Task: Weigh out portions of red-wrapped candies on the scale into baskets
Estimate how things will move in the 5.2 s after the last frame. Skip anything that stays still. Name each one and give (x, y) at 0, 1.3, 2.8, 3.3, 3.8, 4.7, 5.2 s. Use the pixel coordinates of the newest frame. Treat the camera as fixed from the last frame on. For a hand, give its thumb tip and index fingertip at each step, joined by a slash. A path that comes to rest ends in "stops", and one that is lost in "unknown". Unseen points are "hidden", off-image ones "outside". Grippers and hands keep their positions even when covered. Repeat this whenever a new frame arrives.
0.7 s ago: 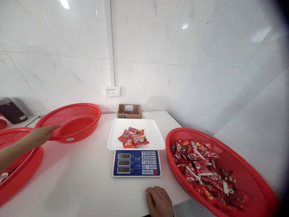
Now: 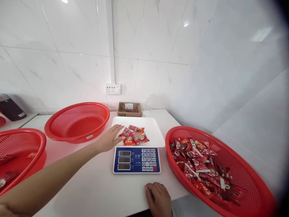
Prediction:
portion of red-wrapped candies: (134, 136) (141, 136) (89, 127) stops
handful of red-wrapped candies: hidden hidden hidden hidden hidden (179, 144) (166, 124)
left hand: (124, 137)/(123, 126) (144, 141)/(143, 126) (117, 133)/(118, 124) (131, 156)/(134, 152) (130, 158)/(134, 155) (128, 157)/(132, 154) (124, 153)/(128, 151)
right hand: (147, 187)/(146, 190) (148, 187)/(146, 190) (178, 166)/(175, 149) (194, 160)/(191, 155) (174, 159)/(175, 153) (175, 146)/(175, 142) (167, 123)/(166, 120)

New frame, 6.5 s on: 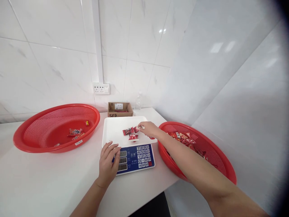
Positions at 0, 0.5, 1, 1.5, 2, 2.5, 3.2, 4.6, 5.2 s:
dark red wrapped candy: hidden hidden hidden hidden hidden hidden hidden (168, 137) (169, 123)
right hand: (139, 129)/(138, 127) (136, 138)/(135, 133) (169, 140)/(170, 139) (165, 142)/(164, 138) (173, 133)/(170, 132) (175, 129)/(174, 131) (167, 127)/(165, 129) (165, 139)/(164, 137) (166, 124)/(165, 120)

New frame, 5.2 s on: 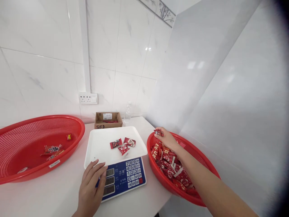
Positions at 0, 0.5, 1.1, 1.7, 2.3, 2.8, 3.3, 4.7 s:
dark red wrapped candy: (158, 133) (125, 142) (130, 146) (133, 150) stops
left hand: (103, 173)/(108, 168) (102, 173)/(106, 168) (101, 173)/(106, 168) (99, 172)/(103, 166) (101, 172)/(105, 167) (102, 171)/(105, 167) (100, 170)/(104, 166) (95, 182)/(96, 172)
right hand: (155, 134)/(154, 130) (124, 140)/(122, 132) (128, 148)/(124, 144) (154, 149)/(150, 149) (155, 160)/(155, 158) (175, 151)/(172, 150) (185, 163)/(183, 160) (174, 170)/(175, 165)

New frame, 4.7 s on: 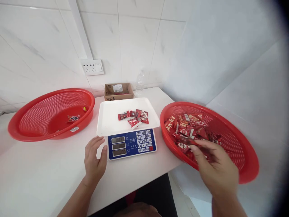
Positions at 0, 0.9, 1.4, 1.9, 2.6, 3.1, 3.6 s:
red plastic basket: hidden hidden hidden (7, 123) (40, 130) stops
handful of red-wrapped candies: (133, 117) (133, 117) (133, 117) (133, 117) (133, 117) (133, 115) (103, 107)
left hand: (105, 147)/(105, 139) (102, 148)/(104, 142) (101, 147)/(102, 141) (53, 132)/(44, 128) (132, 128)/(129, 112) (130, 122)/(134, 109) (105, 108)/(108, 104)
right hand: (191, 145)/(193, 140) (169, 138)/(166, 130) (174, 148)/(170, 140) (174, 150)/(170, 140) stops

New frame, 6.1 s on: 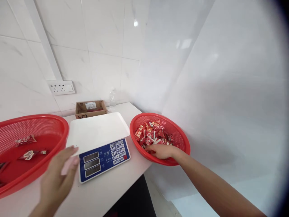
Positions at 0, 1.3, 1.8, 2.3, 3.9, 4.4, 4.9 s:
handful of red and orange candies: hidden (145, 127) (146, 120) (111, 123) (104, 132) stops
right hand: (154, 154)/(143, 152) (144, 128)/(142, 124) (142, 120)/(142, 118) (105, 121)/(107, 116) (142, 147)/(141, 144) (140, 146)/(138, 144) (138, 143)/(139, 151)

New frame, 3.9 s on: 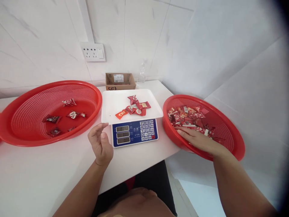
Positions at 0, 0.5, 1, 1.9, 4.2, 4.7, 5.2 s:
red plastic basket: hidden hidden hidden hidden (18, 99) (39, 99) (58, 98)
left hand: (103, 133)/(101, 126) (108, 132)/(107, 124) (109, 132)/(110, 125) (107, 131)/(107, 125) (23, 98)/(15, 111) unknown
right hand: (178, 131)/(173, 128) (174, 130)/(169, 127) (172, 126)/(169, 134) (167, 114)/(163, 107) unknown

